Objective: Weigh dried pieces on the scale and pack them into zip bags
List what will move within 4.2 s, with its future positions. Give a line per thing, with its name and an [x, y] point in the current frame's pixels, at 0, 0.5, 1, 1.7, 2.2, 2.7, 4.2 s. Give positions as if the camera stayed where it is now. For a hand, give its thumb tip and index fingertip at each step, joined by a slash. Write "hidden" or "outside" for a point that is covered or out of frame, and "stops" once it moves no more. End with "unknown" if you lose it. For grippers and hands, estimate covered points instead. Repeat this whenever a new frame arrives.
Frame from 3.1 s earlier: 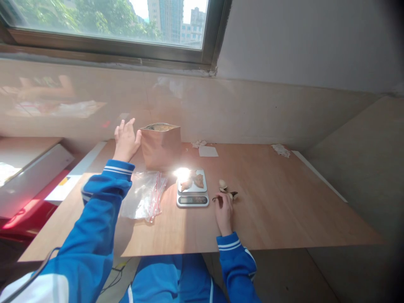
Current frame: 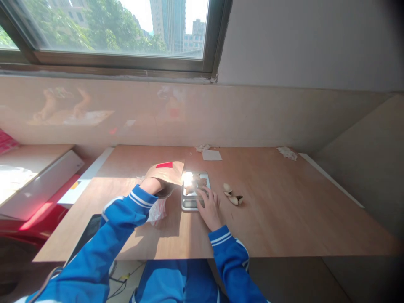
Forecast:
brown paper pouch: hidden hidden [167, 169] [159, 155] stops
round pale dried piece: hidden hidden [165, 162] [198, 195] [204, 183] stops
right hand: [200, 199]/[197, 191] [210, 197]/[207, 192] [225, 201]/[224, 196] [195, 199]/[198, 189] [204, 184]/[206, 181] [205, 186]/[208, 179] [223, 204]/[217, 201]

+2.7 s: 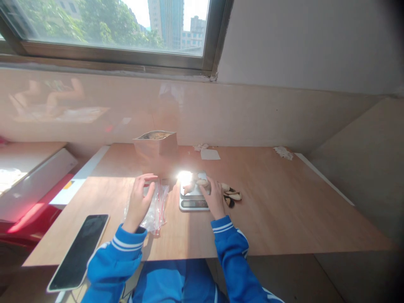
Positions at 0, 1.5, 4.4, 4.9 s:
left hand: [153, 183]/[156, 178] [162, 202]/[161, 202] unknown
right hand: [203, 185]/[206, 178] [221, 203]/[215, 200] [226, 203]/[221, 200] [226, 203]/[222, 199]

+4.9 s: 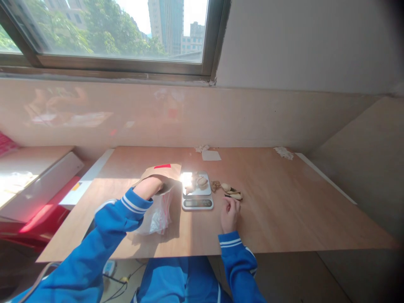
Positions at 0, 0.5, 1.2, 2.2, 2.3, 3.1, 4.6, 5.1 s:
round pale dried piece: [202, 182] [202, 182] [224, 197] [225, 200] [225, 200] hidden [229, 200] [229, 200]
tapered brown dried piece: hidden hidden [198, 173] [202, 189] stops
right hand: [228, 203]/[223, 199] [215, 195]/[211, 188] [219, 196]/[223, 191] [223, 201]/[225, 194] [224, 202]/[226, 193] [224, 207]/[220, 203] [193, 191]/[187, 184] [192, 175]/[189, 172]

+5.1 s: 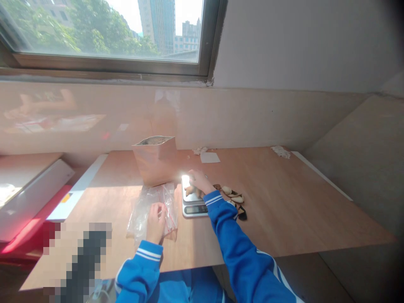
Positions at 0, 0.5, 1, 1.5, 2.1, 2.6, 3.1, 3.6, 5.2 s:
clear zip bag: [151, 209] [151, 209] [151, 209] [151, 209] [151, 209] [151, 209] [151, 209] [151, 209] [153, 219]
curled brown dried piece: [217, 187] [217, 187] [217, 187] [217, 187] [217, 187] [216, 188] [193, 191] [192, 192] hidden
long brown dried piece: [189, 191] [189, 191] [200, 196] [215, 204] [226, 214] [230, 216] stops
left hand: [164, 206]/[165, 209] [164, 206]/[165, 209] [164, 207]/[165, 209] [164, 207]/[165, 209] [164, 207]/[165, 209] [165, 207]/[166, 209] [164, 207]/[166, 210] [163, 207]/[164, 211] [141, 212]/[142, 225]
right hand: [192, 180]/[188, 176] [191, 181]/[188, 179] [192, 193]/[188, 189] [213, 204]/[209, 200] [231, 211]/[225, 202] [218, 189]/[216, 185] [194, 191]/[191, 190] [217, 203]/[211, 201] [188, 198]/[184, 195]

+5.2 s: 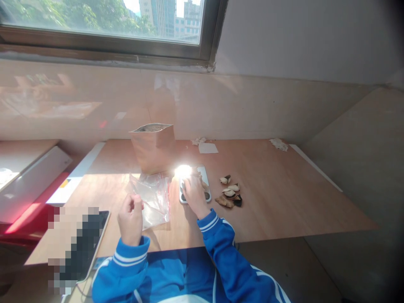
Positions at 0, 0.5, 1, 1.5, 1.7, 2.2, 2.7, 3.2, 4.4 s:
clear zip bag: [150, 202] [151, 202] [152, 202] [153, 202] [153, 201] [152, 203] [168, 201] [157, 196] [155, 199]
long pale dried piece: [234, 188] [234, 188] [233, 187] [242, 182] [205, 178] [192, 182] [239, 184] stops
left hand: [139, 196]/[140, 208] [144, 196]/[145, 209] [148, 197]/[148, 208] [149, 197]/[150, 208] [151, 196]/[151, 208] [147, 199]/[146, 211] [170, 198]/[170, 208] [152, 194]/[152, 205] [153, 190]/[152, 202]

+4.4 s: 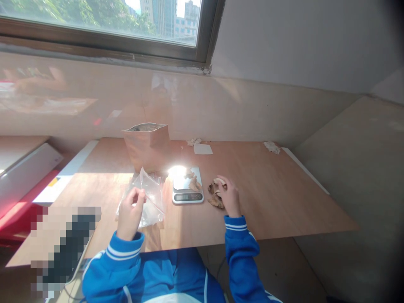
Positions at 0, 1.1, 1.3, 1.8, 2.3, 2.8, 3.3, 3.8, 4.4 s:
clear zip bag: [147, 199] [145, 201] [144, 202] [150, 199] [153, 198] [158, 194] [164, 182] [166, 190] [160, 190]
round pale dried piece: [221, 194] [221, 194] [221, 194] [220, 193] [219, 183] stops
small pale dried piece: [218, 182] [181, 181] hidden hidden hidden hidden hidden hidden hidden
tapered brown dried piece: [194, 185] [194, 185] [194, 185] [194, 185] [194, 185] [194, 185] [194, 185] [201, 176] hidden
left hand: [145, 191]/[143, 202] [140, 194]/[139, 205] [139, 195]/[138, 206] [149, 193]/[147, 203] [155, 194]/[153, 204] [146, 191]/[145, 202] [155, 176]/[156, 182] [163, 179]/[164, 186] [152, 182]/[156, 179]
right hand: [219, 182]/[215, 178] [181, 183]/[180, 177] [185, 185]/[184, 179] [215, 205]/[215, 194] [197, 195]/[194, 188] [190, 196]/[188, 192] [195, 192]/[191, 182] [197, 177]/[197, 175] [185, 186]/[181, 180]

